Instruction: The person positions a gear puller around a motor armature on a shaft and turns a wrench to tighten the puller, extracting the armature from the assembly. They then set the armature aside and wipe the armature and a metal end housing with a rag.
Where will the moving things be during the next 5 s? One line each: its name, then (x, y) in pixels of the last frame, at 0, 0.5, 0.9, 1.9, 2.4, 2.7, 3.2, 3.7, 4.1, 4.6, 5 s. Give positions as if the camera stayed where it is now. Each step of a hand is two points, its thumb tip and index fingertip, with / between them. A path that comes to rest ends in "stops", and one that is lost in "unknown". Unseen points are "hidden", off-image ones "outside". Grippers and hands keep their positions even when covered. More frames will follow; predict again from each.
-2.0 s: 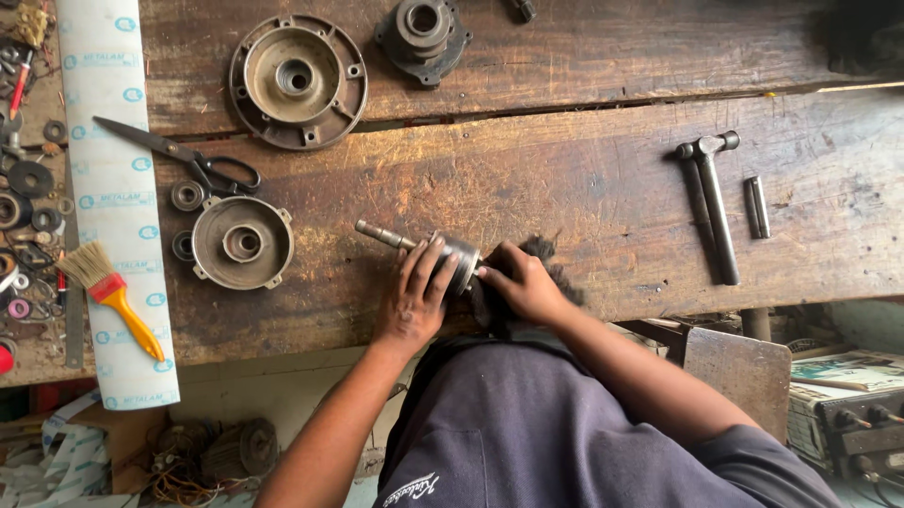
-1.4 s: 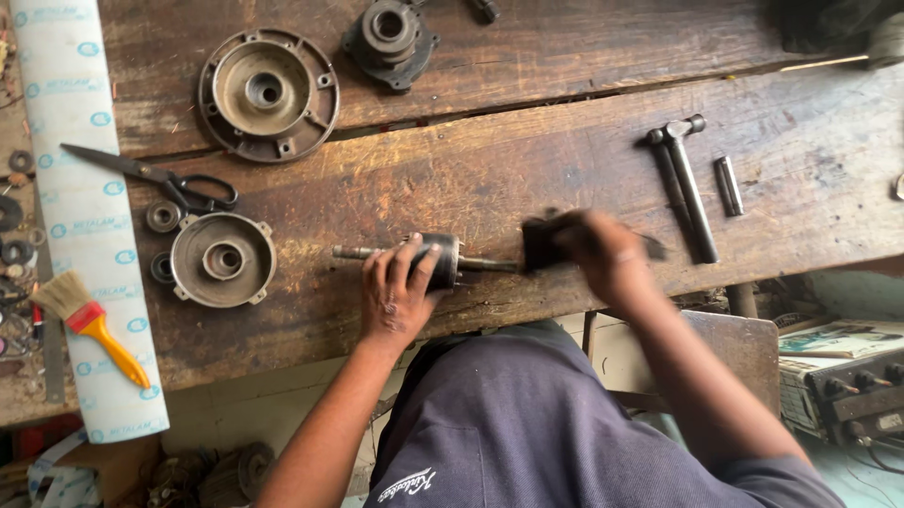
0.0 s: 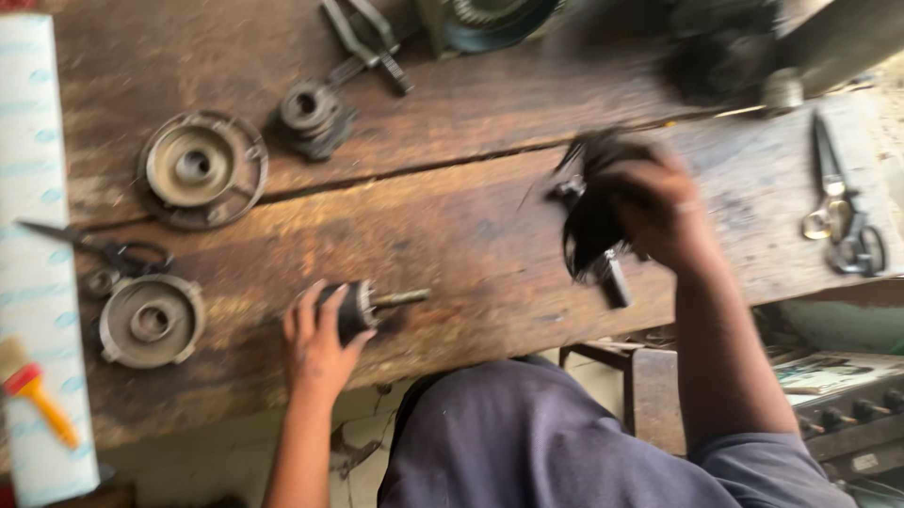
motor armature on a steel shaft: (346, 308) (331, 312) (337, 290) (405, 172) (402, 169) (456, 154) stops
black rag: (599, 202) (673, 115) (673, 115) (673, 115) (673, 115) (673, 115) (673, 115) (673, 115) (673, 115) (731, 186) (519, 251)
small round metal end housing with four lugs: (151, 322) (151, 322) (151, 322) (151, 322) (151, 322) (151, 322) (151, 322) (221, 307) (389, 294) (411, 290) (425, 283)
left hand: (371, 336)/(341, 290) (333, 333)/(280, 338) (349, 294)/(309, 289) (413, 196)/(393, 176) (411, 173)/(413, 145) (463, 157)/(466, 130) (199, 299)/(145, 284) (206, 332)/(178, 323) (362, 297)/(348, 277) (371, 281)/(366, 273) (433, 345)/(402, 247)
right hand: (613, 205)/(600, 186) (587, 185)/(586, 161) (423, 314)/(397, 273) (424, 190)/(444, 152) (420, 181)/(444, 172) (465, 166)/(489, 153) (486, 232)/(496, 223) (486, 277)/(492, 264) (676, 166)/(699, 121) (713, 165)/(734, 151) (538, 260)/(560, 248)

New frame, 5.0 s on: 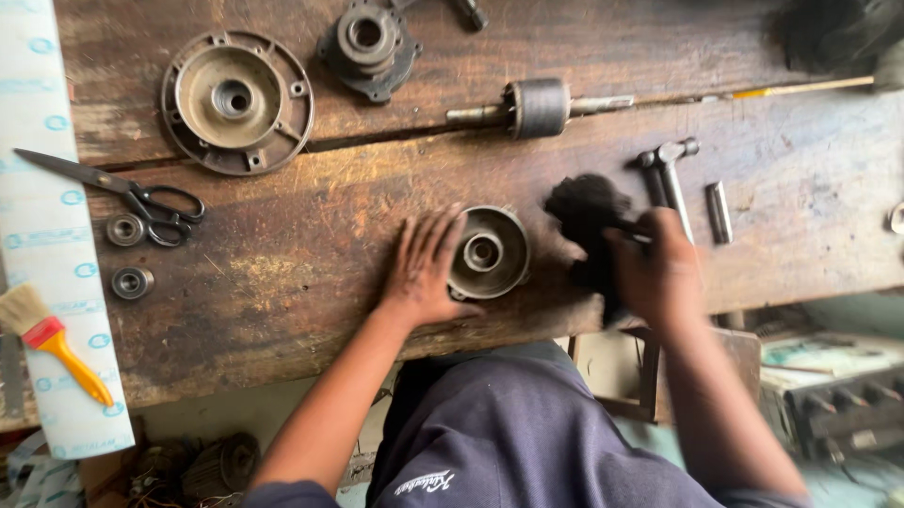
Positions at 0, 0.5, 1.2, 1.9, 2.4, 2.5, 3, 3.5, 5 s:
black rag: (593, 226) (526, 208) (521, 221) (544, 216) (514, 255) (514, 257) (514, 244) (507, 213) (507, 209)
small round metal end housing with four lugs: (483, 253) (495, 258) (498, 260) (505, 250) (493, 242) (486, 242) (488, 247) stops
left hand: (478, 315)/(457, 211) (494, 302)/(475, 206) (497, 300)/(473, 203) (495, 285)/(472, 197) (467, 274)/(458, 203) (455, 272)/(458, 196) (478, 282)/(464, 194) (482, 281)/(465, 189) (493, 280)/(464, 180)
right hand: (608, 236)/(634, 224) (511, 251)/(499, 227) (494, 249)/(493, 227) (516, 235)/(514, 221) (502, 229)/(502, 213) (501, 232)/(499, 216) (495, 234)/(488, 220) (488, 227)/(483, 216) (489, 240)/(477, 224)

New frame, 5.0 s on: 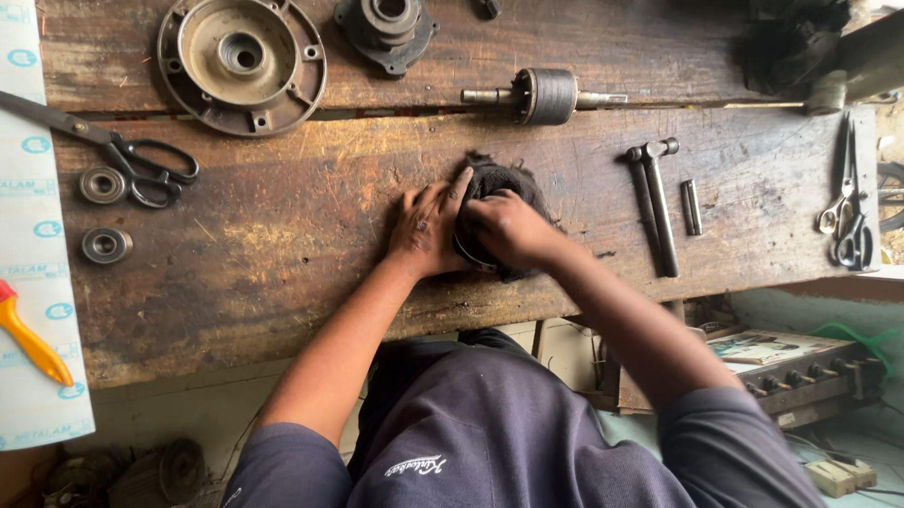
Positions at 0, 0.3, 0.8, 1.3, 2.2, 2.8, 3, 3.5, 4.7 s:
black rag: (504, 195) (526, 215) (526, 237) (515, 208) (511, 208) (516, 251) (521, 246) (527, 244) (498, 217)
small round metal end housing with four lugs: (487, 230) (491, 218) (492, 218) (489, 230) (489, 233) (503, 212) (507, 214) (504, 222) (465, 237)
left hand: (483, 266)/(461, 165) (458, 255)/(463, 163) (466, 252)/(465, 167) (477, 273)/(480, 171) (476, 273)/(478, 179) (466, 252)/(474, 175) (476, 242)/(486, 165) (486, 247)/(485, 171) (467, 297)/(455, 160)
right hand: (483, 225)/(473, 209) (514, 213)/(507, 188) (520, 215)/(517, 197) (491, 231)/(478, 216) (491, 237)/(476, 220) (522, 200)/(520, 180) (515, 203)/(514, 185) (508, 209)/(505, 197) (460, 238)/(457, 217)

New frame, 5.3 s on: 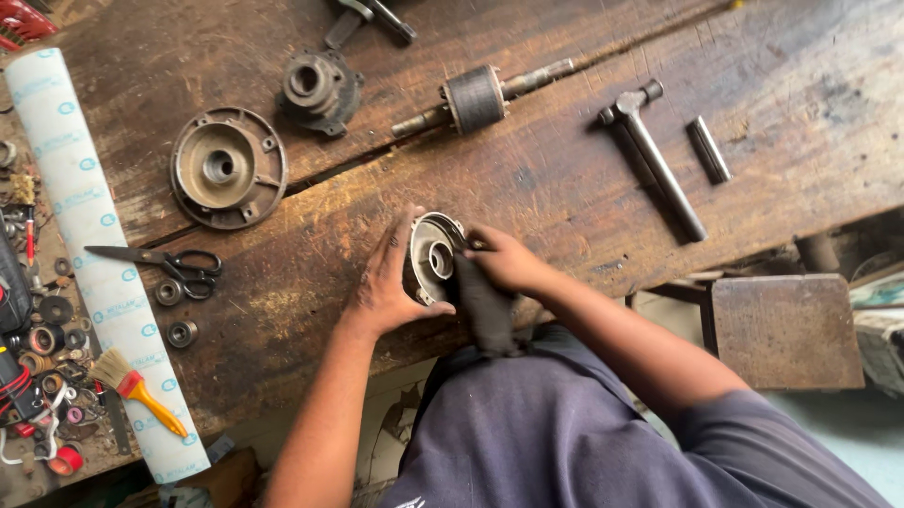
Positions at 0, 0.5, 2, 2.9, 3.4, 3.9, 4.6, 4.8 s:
black rag: (483, 299) (461, 273) (414, 260) (405, 325) (383, 301) (405, 278) (520, 209) (485, 223)
small round metal end housing with four lugs: (438, 260) (426, 245) (380, 260) (339, 272) (327, 280) (345, 250) (369, 250) (370, 253)
left hand: (453, 312)/(405, 201) (453, 299)/(394, 193) (338, 300)/(369, 185) (293, 329)/(328, 191) (291, 325)/(328, 188) (319, 318)/(334, 173) (313, 303)/(345, 179) (325, 288)/(353, 208)
right hand: (464, 254)/(461, 247) (450, 271)/(447, 233) (433, 288)/(413, 261) (401, 289)/(385, 265) (398, 307)/(370, 284) (399, 276)/(394, 234) (539, 200)/(535, 175) (494, 219)/(487, 190)

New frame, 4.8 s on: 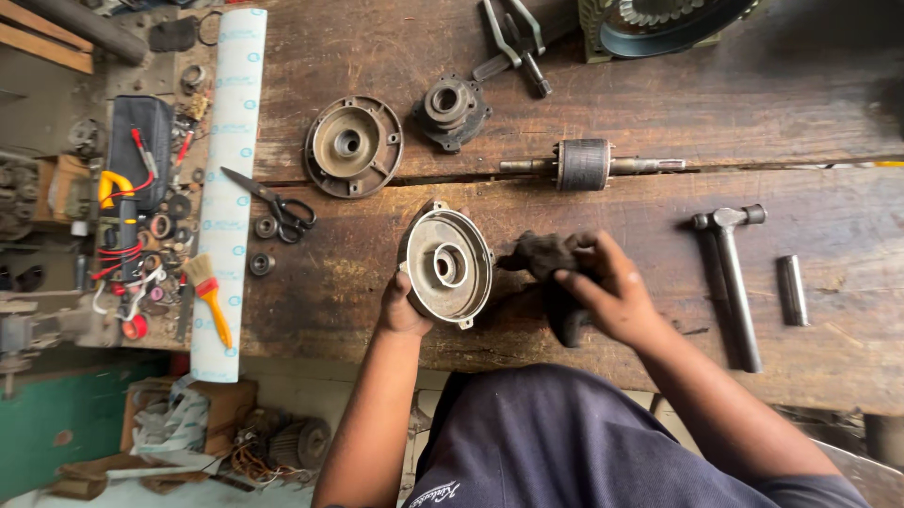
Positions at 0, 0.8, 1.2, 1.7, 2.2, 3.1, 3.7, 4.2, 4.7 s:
black rag: (554, 277) (495, 273) (477, 296) (516, 216) (522, 257) (590, 276) (509, 291) (523, 254) (488, 298)
small round metal end housing with four lugs: (446, 264) (457, 258) (444, 253) (462, 290) (454, 255) (424, 288) (459, 279) (473, 269) (465, 253)
left hand: (402, 278)/(446, 219) (476, 290)/(463, 196) (430, 309)/(437, 187) (433, 270)/(487, 233) (452, 317)/(429, 189) (356, 326)/(429, 217) (424, 333)/(458, 202) (477, 336)/(473, 204) (495, 318)/(464, 190)
right hand: (564, 276)/(567, 248) (481, 303)/(474, 270) (472, 299)/(469, 264) (513, 296)/(485, 289) (539, 245)/(535, 212) (612, 256)/(628, 229) (535, 338)/(515, 309) (510, 332)/(488, 302) (493, 320)/(479, 294)

